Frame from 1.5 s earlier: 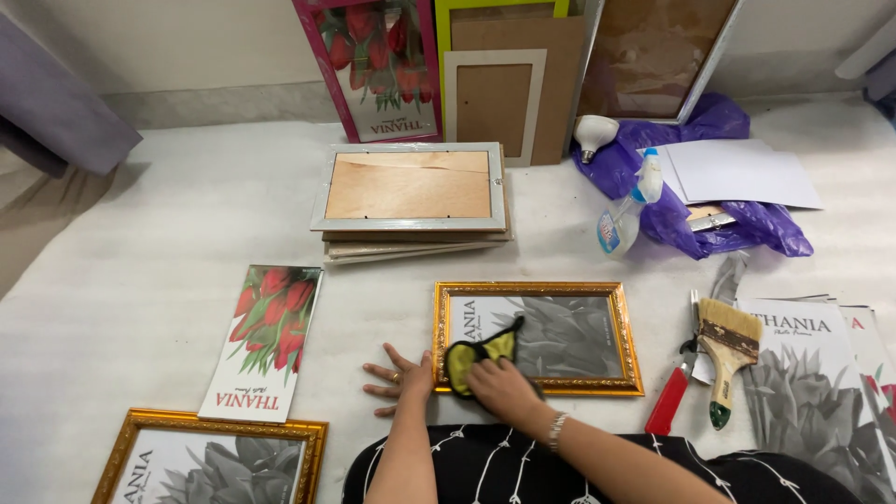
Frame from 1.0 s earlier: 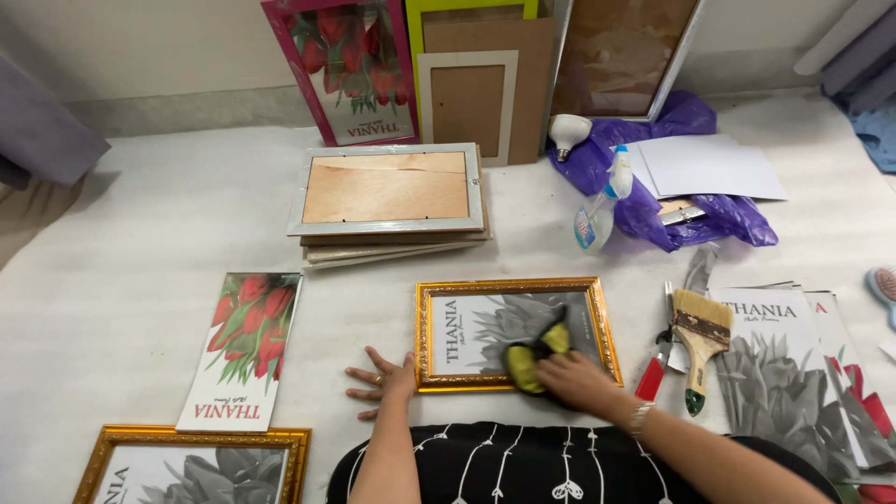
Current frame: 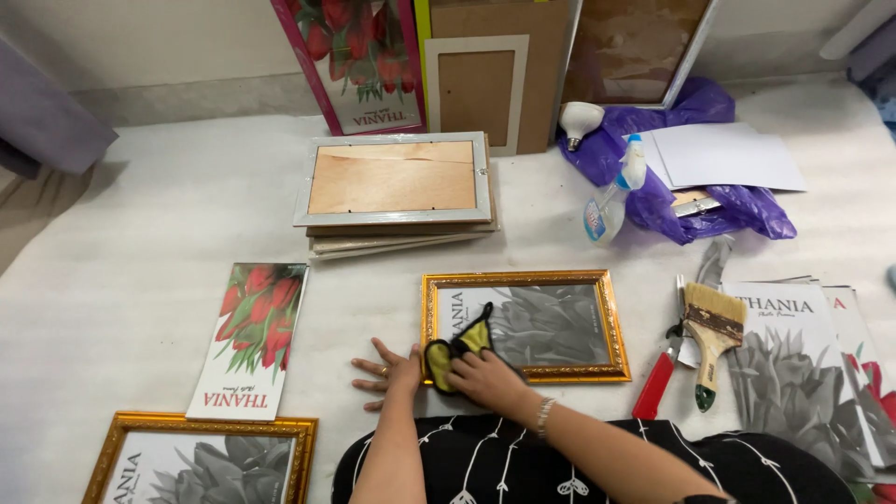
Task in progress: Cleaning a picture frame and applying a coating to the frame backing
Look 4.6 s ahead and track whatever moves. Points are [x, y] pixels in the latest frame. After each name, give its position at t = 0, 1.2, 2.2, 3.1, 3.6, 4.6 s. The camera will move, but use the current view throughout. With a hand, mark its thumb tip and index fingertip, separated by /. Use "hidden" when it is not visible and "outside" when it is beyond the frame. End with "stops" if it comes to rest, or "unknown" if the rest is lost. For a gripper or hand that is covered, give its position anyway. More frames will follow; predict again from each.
yellow and black cleaning cloth: [462, 356] [450, 286] [468, 273] [457, 277] [600, 276] [612, 281]
right hand: [465, 384]/[449, 372] [436, 296]/[435, 290] [460, 287]/[453, 278] [444, 294]/[436, 280] [592, 285]/[590, 271] [595, 292]/[596, 279]

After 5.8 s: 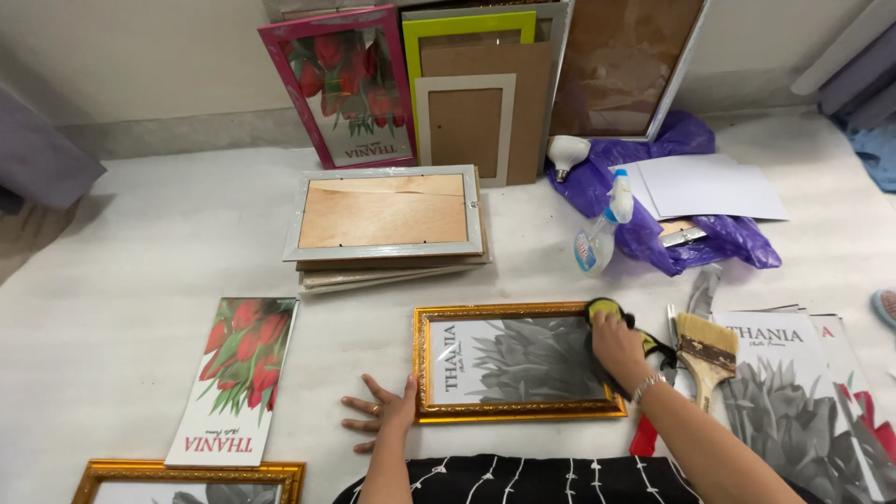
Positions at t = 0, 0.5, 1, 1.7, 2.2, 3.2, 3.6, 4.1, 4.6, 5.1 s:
yellow and black cleaning cloth: [622, 333] [581, 366] [438, 364] [477, 349] [491, 321] [491, 361] [461, 343] [465, 385] [471, 328] [498, 330]
left hand: [409, 372]/[363, 380] [408, 375]/[362, 384] [406, 381]/[361, 381] [409, 375]/[364, 379] [411, 375]/[364, 380] [531, 377]/[504, 350] [470, 358]/[466, 341] [473, 416]/[474, 390] [485, 342]/[484, 321] [496, 354]/[502, 335]
right hand: [601, 325]/[607, 319] [565, 388]/[567, 375] [424, 395]/[421, 377] [467, 380]/[469, 374] [488, 339]/[479, 321] [593, 393]/[591, 372] [588, 373]/[584, 364] stops

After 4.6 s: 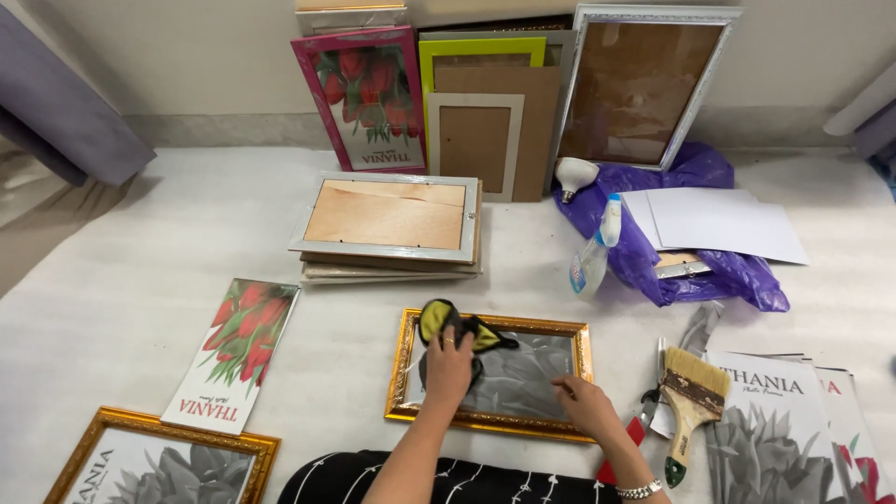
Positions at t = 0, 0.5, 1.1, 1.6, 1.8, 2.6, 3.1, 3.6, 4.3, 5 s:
yellow and black cleaning cloth: [456, 337] [482, 343] [530, 382] [547, 407] [549, 380] [561, 365] [463, 345] [536, 368] [454, 380] [409, 394]
left hand: [468, 353]/[470, 332] [478, 366]/[486, 348] [518, 398]/[533, 386] [551, 442]/[552, 422] [552, 397]/[564, 373] [571, 372]/[575, 348] [460, 359]/[466, 328] [549, 388]/[541, 354] [472, 379]/[455, 364] [412, 402]/[416, 392]
right hand: [559, 394]/[555, 385] [562, 393]/[556, 384] [567, 389]/[559, 379] [580, 370]/[576, 359] [591, 368]/[590, 346] [598, 366]/[591, 348] [595, 366]/[588, 354] [592, 364]/[586, 355] [584, 367]/[579, 360] [587, 368]/[580, 359]

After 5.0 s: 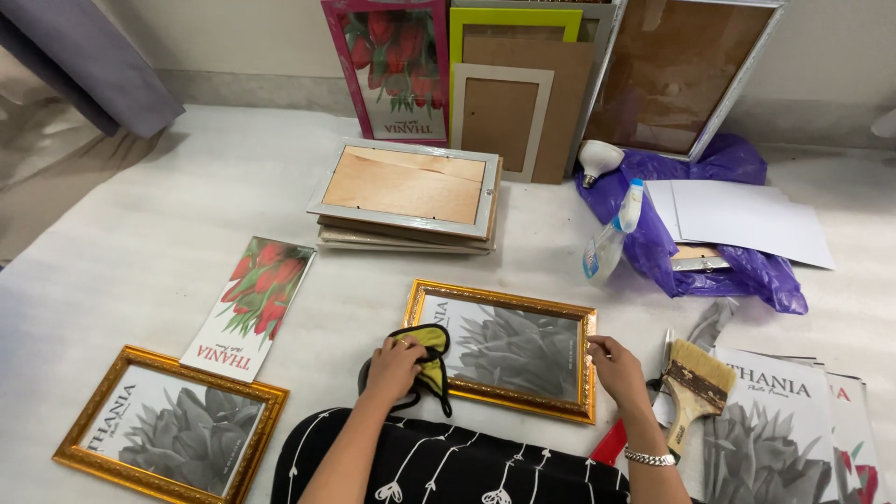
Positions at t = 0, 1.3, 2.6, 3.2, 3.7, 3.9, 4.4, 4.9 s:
yellow and black cleaning cloth: [416, 361] [550, 375] [434, 324] [551, 333] [431, 319] [422, 359] [437, 313] [475, 330]
left hand: [418, 369]/[422, 360] [552, 385]/[563, 370] [442, 336]/[439, 320] [551, 344]/[558, 331] [435, 328]/[431, 308] [429, 377]/[423, 353] [444, 325]/[443, 302] [468, 345]/[483, 324]

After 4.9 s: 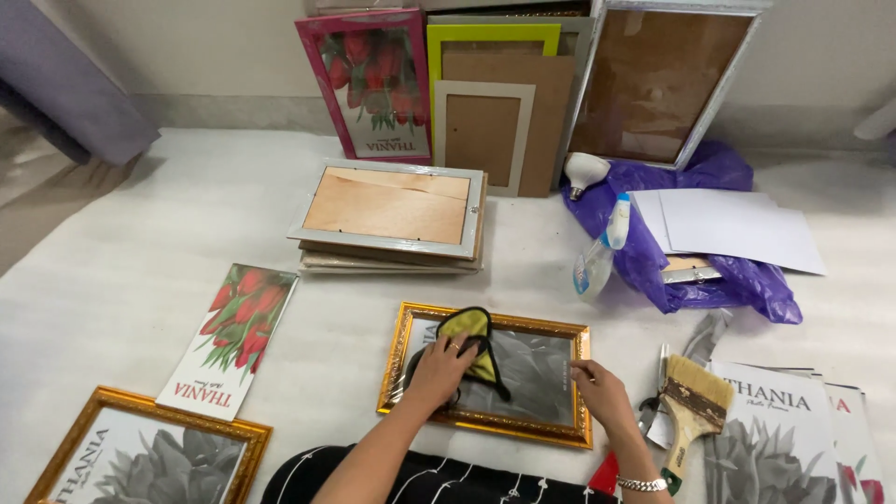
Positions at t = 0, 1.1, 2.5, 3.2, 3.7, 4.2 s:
yellow and black cleaning cloth: [465, 350] [542, 401] [426, 364] [425, 361] [549, 386] [555, 319]
left hand: [459, 366]/[473, 344] [542, 416]/[559, 403] [434, 373]/[425, 360] [431, 379]/[425, 360] [555, 408]/[558, 388] [561, 326]/[559, 307]
right hand: [576, 373]/[571, 367] [601, 372]/[595, 366] [590, 386]/[566, 385] [614, 379]/[583, 367] [605, 372]/[577, 376] [604, 376]/[583, 367]

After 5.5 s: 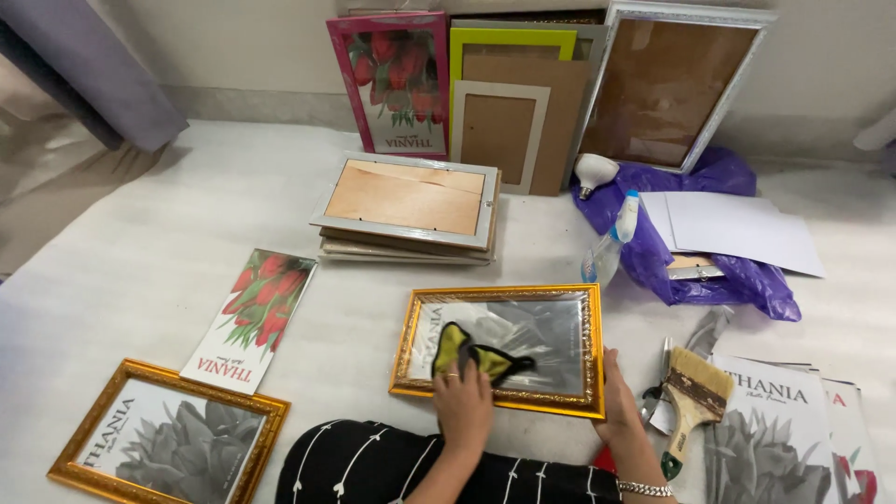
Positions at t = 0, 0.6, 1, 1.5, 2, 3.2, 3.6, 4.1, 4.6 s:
yellow and black cleaning cloth: [472, 360] [496, 365] [451, 362] [554, 385] [474, 369] [599, 290] [603, 372] [536, 293] [574, 291]
left hand: [485, 375]/[473, 362] [505, 392]/[501, 370] [463, 375]/[451, 364] [550, 413]/[563, 393] [484, 402]/[483, 369] [608, 294]/[601, 277] [612, 386]/[609, 367] [537, 296]/[548, 284] [588, 294]/[583, 280]
right hand: [613, 351]/[588, 342] [636, 352]/[585, 340] [630, 351]/[584, 338] [627, 348]/[582, 343] [631, 351]/[602, 329] [652, 352]/[595, 326] [649, 355]/[592, 336] [603, 355]/[596, 333] [601, 355]/[598, 330]

